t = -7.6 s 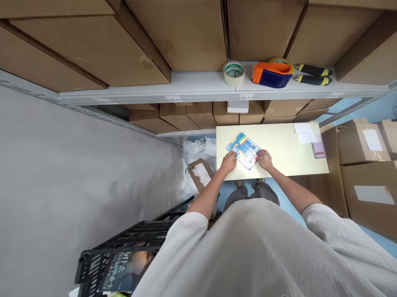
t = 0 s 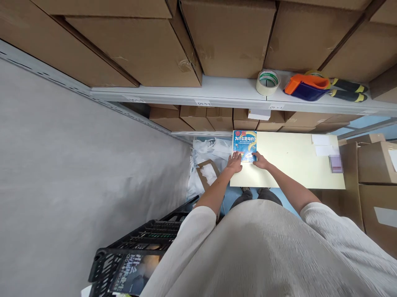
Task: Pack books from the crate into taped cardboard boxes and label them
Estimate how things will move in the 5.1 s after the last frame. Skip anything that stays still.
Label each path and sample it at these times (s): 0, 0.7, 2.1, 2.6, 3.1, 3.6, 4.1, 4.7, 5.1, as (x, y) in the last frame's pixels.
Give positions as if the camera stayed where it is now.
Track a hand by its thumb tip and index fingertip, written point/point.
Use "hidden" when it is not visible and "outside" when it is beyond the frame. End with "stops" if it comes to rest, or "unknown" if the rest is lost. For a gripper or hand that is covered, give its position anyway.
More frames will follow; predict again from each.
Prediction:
black and yellow utility knife: (347, 97) (347, 97) (358, 107) (327, 163) (325, 165) (341, 173) stops
orange and blue tape dispenser: (307, 86) (307, 86) (307, 86) (307, 86) (307, 86) (307, 86) (305, 89) (315, 146) (311, 162)
left hand: (241, 166)/(242, 154) (249, 170)/(250, 162) (286, 176)/(287, 171) (287, 179)/(288, 175) (283, 181)/(285, 177) (280, 177)/(282, 172) (271, 177)/(274, 172) (279, 175)/(281, 172) (278, 181)/(281, 178)
right hand: (253, 163)/(250, 153) (277, 171)/(276, 163) (346, 114)/(349, 110) (322, 167)/(323, 165) (320, 167)/(320, 166) (326, 112)/(323, 103) (310, 97)/(309, 86) (314, 155)/(314, 150) (309, 170)/(309, 167)

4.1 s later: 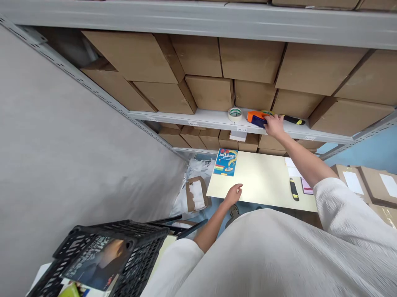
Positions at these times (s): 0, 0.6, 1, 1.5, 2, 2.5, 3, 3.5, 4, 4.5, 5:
orange and blue tape dispenser: (259, 120) (277, 164) (282, 181) (285, 179) (285, 183) stops
white foam wrapping sheet: hidden hidden hidden hidden hidden hidden hidden (181, 189) (188, 192) (185, 192) (169, 167)
left hand: (240, 189)/(244, 186) (248, 189)/(252, 186) (249, 196)/(252, 193) (249, 195)/(251, 191) (224, 203)/(224, 196) (195, 211)/(195, 202) (186, 195)/(185, 188) (184, 183)/(182, 178) (192, 187)/(190, 182) (190, 184)/(188, 179) (176, 176)/(173, 170)
right hand: (262, 125)/(263, 118) (277, 171)/(277, 167) (280, 188)/(281, 186) (280, 184)/(283, 182) (244, 177)/(243, 174) (211, 184)/(209, 182) (194, 176)/(192, 175) (193, 172)/(193, 172) (194, 176)/(197, 177) (186, 172)/(189, 173) (166, 165)/(169, 167)

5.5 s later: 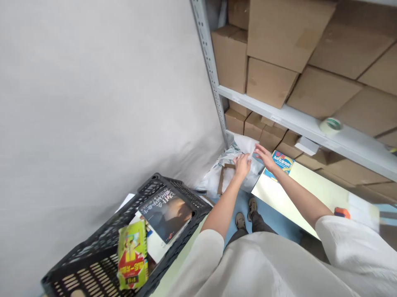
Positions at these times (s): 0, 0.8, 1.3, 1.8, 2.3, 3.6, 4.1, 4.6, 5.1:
white foam wrapping sheet: (246, 149) (296, 174) (287, 178) (284, 180) (281, 185) (287, 194) stops
left hand: (250, 161)/(251, 155) (274, 183)/(279, 183) (278, 188)/(280, 181) (275, 192)/(275, 182) (267, 195)/(269, 186) (271, 186)/(274, 178) (269, 189)/(273, 179) stops
right hand: (255, 150)/(253, 145) (322, 187)/(318, 183) (307, 199)/(305, 195) (301, 207)/(301, 198) (297, 213)/(295, 203) (292, 183)/(290, 180) (288, 174)/(287, 174) stops

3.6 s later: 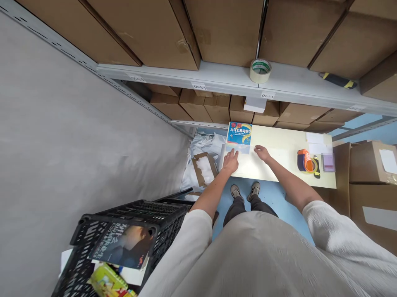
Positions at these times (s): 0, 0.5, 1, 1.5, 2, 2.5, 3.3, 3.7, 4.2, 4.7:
blue children's book: (239, 137) (239, 137) (238, 137) (238, 135) (241, 122) (257, 139) (262, 156) stops
left hand: (236, 161)/(238, 151) (236, 164)/(238, 153) (235, 164)/(238, 152) (235, 165)/(238, 153) (240, 166)/(239, 155) (239, 163)/(237, 151) (250, 170)/(252, 160) stops
right hand: (254, 149)/(254, 146) (249, 141)/(249, 142) (246, 139)/(248, 140) (247, 140)/(246, 140) (253, 128)/(252, 126) (264, 142)/(262, 142) (273, 160)/(270, 157) (281, 160)/(280, 156) stops

